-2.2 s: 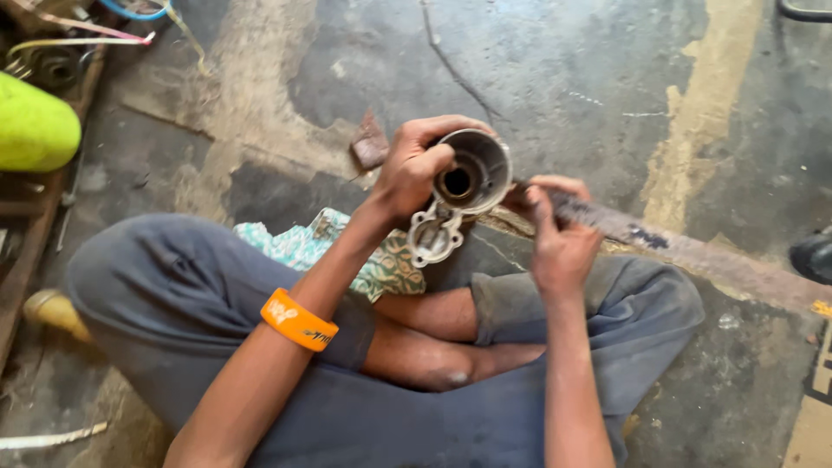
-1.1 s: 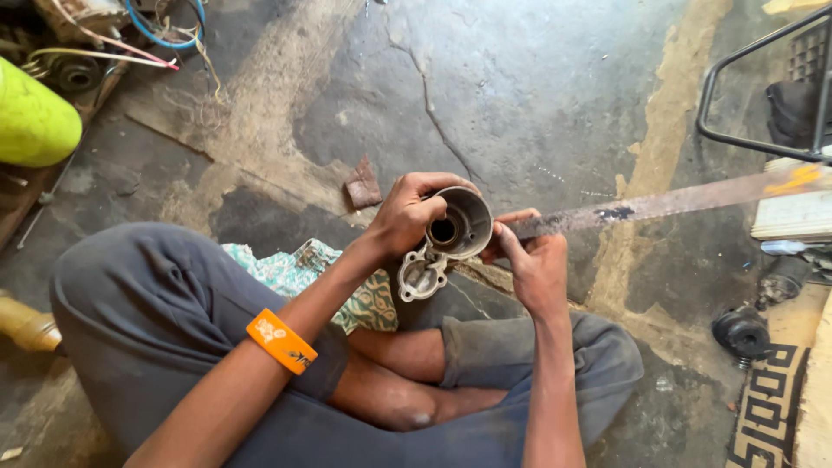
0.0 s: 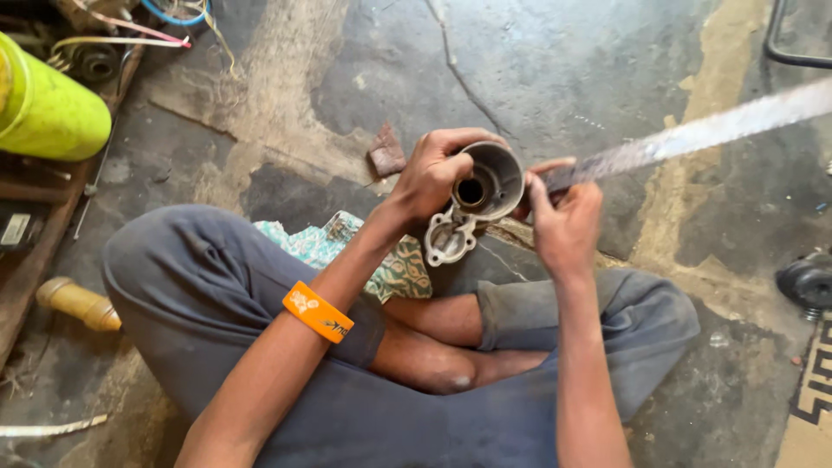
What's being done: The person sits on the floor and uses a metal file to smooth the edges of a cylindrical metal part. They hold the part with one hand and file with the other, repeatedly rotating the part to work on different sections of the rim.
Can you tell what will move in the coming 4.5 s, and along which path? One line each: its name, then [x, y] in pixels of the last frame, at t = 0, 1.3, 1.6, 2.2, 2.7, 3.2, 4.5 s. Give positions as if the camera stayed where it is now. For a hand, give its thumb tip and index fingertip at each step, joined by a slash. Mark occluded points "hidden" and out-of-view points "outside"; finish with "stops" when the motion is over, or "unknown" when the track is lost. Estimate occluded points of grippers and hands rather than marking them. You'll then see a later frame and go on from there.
long flat metal file blade: [689, 138] [715, 114] [692, 93] [668, 91] [622, 71] [648, 86] [671, 190]
right hand: [528, 180]/[524, 183] [520, 177]/[516, 178] [520, 176]/[517, 176] [518, 178]/[519, 175] [518, 172]/[520, 170] [515, 182]/[513, 180] [519, 216]/[512, 226]

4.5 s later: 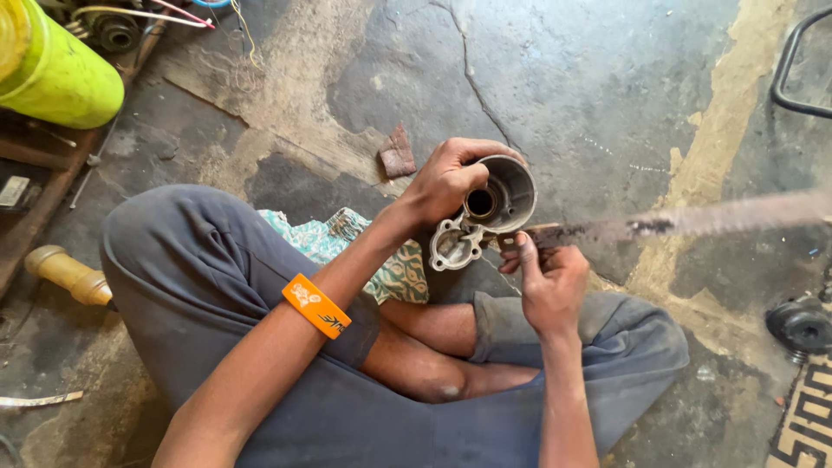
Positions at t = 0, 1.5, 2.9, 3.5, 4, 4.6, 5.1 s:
long flat metal file blade: [676, 222] [674, 246] [676, 234] [686, 232] [693, 226] [687, 219] [702, 210]
left hand: [484, 174]/[514, 170] [481, 181]/[513, 171] [479, 179]/[508, 168] [479, 178]/[509, 163] [479, 177]/[508, 164] [477, 181]/[509, 170] [485, 289]/[445, 188]
right hand: [523, 233]/[515, 242] [529, 238]/[521, 272] [522, 238]/[512, 272] [531, 229]/[520, 265] [532, 226]/[529, 262] [535, 226]/[526, 260] [548, 225]/[549, 202]

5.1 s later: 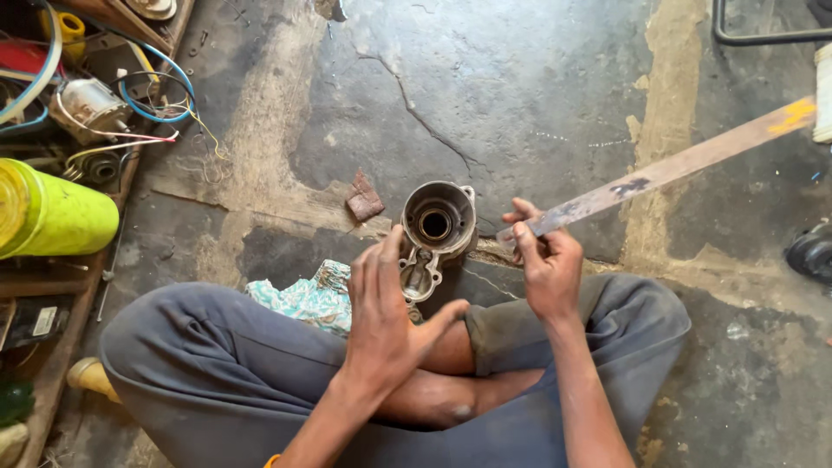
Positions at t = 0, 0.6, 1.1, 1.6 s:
long flat metal file blade: [660, 173] [652, 213] [645, 189] [652, 211]
left hand: [465, 306]/[399, 223] [415, 267]/[395, 182] [422, 255]/[412, 190] [424, 254]/[414, 190]
right hand: [520, 226]/[515, 204] [497, 232]/[498, 221] [494, 224]/[492, 227] [491, 235]/[490, 238]

